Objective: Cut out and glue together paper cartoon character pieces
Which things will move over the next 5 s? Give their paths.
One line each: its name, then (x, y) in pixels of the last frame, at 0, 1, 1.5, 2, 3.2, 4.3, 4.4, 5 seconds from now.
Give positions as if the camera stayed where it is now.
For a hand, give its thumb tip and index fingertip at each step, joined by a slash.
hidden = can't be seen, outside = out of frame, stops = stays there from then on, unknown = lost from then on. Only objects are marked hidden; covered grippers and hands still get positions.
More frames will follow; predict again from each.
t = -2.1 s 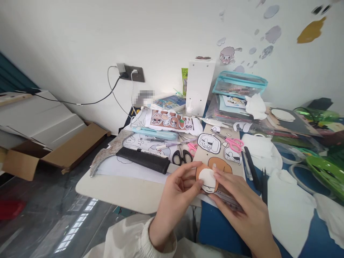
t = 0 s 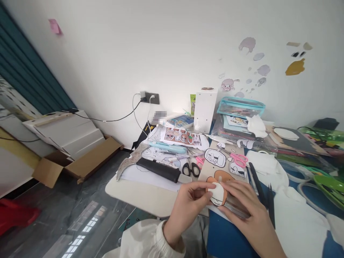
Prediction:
white oval paper cutout: (217, 193) (218, 193) (218, 193) (216, 192) (265, 187) (262, 188) (255, 188) (214, 175)
round orange-brown paper cutout: (213, 187) (215, 189) (215, 189) (216, 190) (259, 184) (255, 183) (248, 182) (210, 173)
left hand: (218, 193)/(218, 188) (212, 187)/(217, 185) (212, 186)/(216, 185) (215, 191)/(216, 182) (211, 152)/(208, 154) (215, 169)/(213, 163) (213, 164)/(210, 159) (207, 155)/(207, 157)
right hand: (221, 202)/(220, 185) (223, 203)/(222, 185) (223, 203)/(222, 185) (221, 203)/(220, 184) (263, 200)/(259, 178) (263, 199)/(257, 177) (255, 200)/(253, 179) (215, 183)/(215, 169)

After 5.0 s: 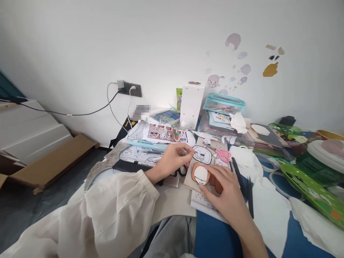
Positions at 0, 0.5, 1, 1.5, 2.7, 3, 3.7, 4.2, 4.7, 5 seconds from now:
white oval paper cutout: (201, 175) (202, 176) (203, 176) (221, 174) (220, 168) (240, 165) (232, 171) (232, 169) (210, 153) (199, 153)
left hand: (195, 154)/(194, 156) (196, 162)/(197, 165) (196, 163)/(196, 166) (195, 161)/(195, 164) (188, 148)/(188, 154) (192, 148)/(193, 152) (197, 145)/(199, 149) (208, 143)/(208, 147) (196, 137)/(195, 140) (193, 143)/(194, 146)
right hand: (202, 182)/(202, 168) (204, 183)/(204, 168) (204, 183)/(206, 169) (220, 181)/(225, 170) (220, 175)/(223, 163) (237, 169)/(239, 163) (231, 175)/(234, 166) (230, 174)/(233, 165) (212, 159)/(213, 149) (202, 159)/(202, 150)

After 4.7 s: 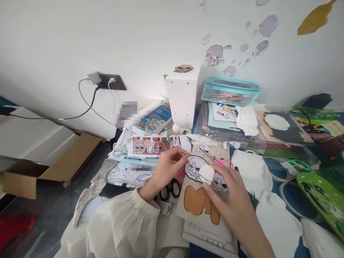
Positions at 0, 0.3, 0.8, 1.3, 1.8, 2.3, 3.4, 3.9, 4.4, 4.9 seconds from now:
white oval paper cutout: (206, 174) (195, 168) (196, 168) (195, 168) (195, 168) (195, 168) (195, 168) (241, 171) (244, 184) (257, 188)
left hand: (189, 155)/(189, 157) (186, 162)/(187, 164) (188, 165)/(190, 167) (189, 167)/(192, 169) (189, 167)/(191, 168) (188, 166)/(191, 168) (188, 164)/(190, 166) (186, 161)/(187, 163) (188, 162)/(189, 164) (218, 183)/(219, 188)
right hand: (209, 184)/(210, 168) (198, 176)/(199, 163) (200, 176)/(198, 162) (204, 175)/(198, 163) (207, 171)/(197, 163) (209, 172)/(197, 163) (197, 174)/(198, 164) (241, 176)/(245, 163) (243, 194)/(247, 179) (256, 196)/(258, 181)

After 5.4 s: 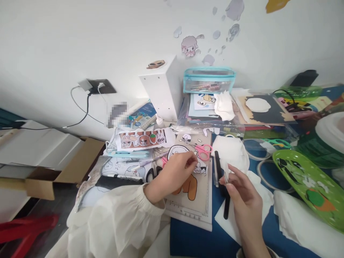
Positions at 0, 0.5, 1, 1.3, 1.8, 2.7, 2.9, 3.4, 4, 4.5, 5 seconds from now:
white oval paper cutout: (226, 173) (228, 175) (194, 198) (185, 197) (217, 186) (220, 176) (220, 175) (219, 176) (218, 176) (192, 181) (188, 185)
small cartoon face cutout: (200, 166) (202, 165) (161, 157) (161, 159) (189, 172) (198, 168) (198, 168) (198, 169) (195, 168) (192, 165) (190, 167)
left hand: (195, 161)/(197, 166) (195, 166)/(199, 168) (152, 160)/(152, 163) (150, 163)/(152, 165) (178, 170)/(181, 173) (190, 172)/(195, 176) (190, 178)/(195, 182) (190, 180)/(196, 182) (186, 169)/(191, 170) (178, 160)/(183, 158) (175, 169)/(179, 167)
right hand: (226, 181)/(228, 167) (228, 183)/(229, 168) (197, 209)/(200, 189) (191, 209)/(193, 189) (224, 197)/(223, 178) (224, 188)/(226, 172) (224, 186)/(226, 171) (223, 187)/(225, 172) (222, 188)/(224, 172) (201, 194)/(200, 175) (202, 167)/(204, 167)

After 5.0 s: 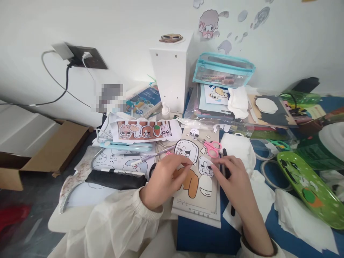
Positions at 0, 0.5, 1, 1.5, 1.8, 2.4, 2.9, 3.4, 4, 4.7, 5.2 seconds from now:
small cartoon face cutout: (206, 166) (206, 166) (234, 181) (213, 172) (208, 171) stops
left hand: (188, 167)/(193, 165) (182, 173)/(187, 172) (204, 193)/(206, 194) (194, 173)/(201, 172) (191, 174)/(198, 173) (194, 182)/(200, 183) (202, 193)/(204, 193) stops
right hand: (213, 165)/(214, 164) (211, 165)/(214, 169) (239, 182)/(240, 182) (217, 170)/(220, 179) (212, 168)/(215, 175) (210, 168)/(212, 176) (211, 167)/(214, 177) (211, 168)/(214, 178) (212, 168)/(215, 178) (211, 170)/(213, 177) (210, 170)/(213, 177)

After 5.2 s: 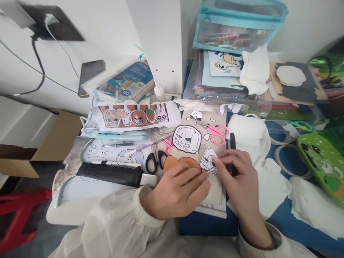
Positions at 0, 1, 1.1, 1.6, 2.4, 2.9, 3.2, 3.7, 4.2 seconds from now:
left hand: (204, 186)/(207, 185) (204, 183)/(208, 182) (204, 182)/(208, 181) (202, 180)/(209, 179) (199, 166)/(200, 167) (198, 174)/(205, 174) (196, 176)/(204, 179) (194, 179)/(204, 181) (180, 166)/(188, 160)
right hand: (214, 159)/(217, 167) (217, 164)/(216, 166) (218, 164)/(218, 166) (217, 164)/(218, 167) (215, 166)/(219, 158) (209, 180)/(206, 177) (205, 178)/(200, 176) (210, 170)/(205, 169) (204, 132)/(201, 135)

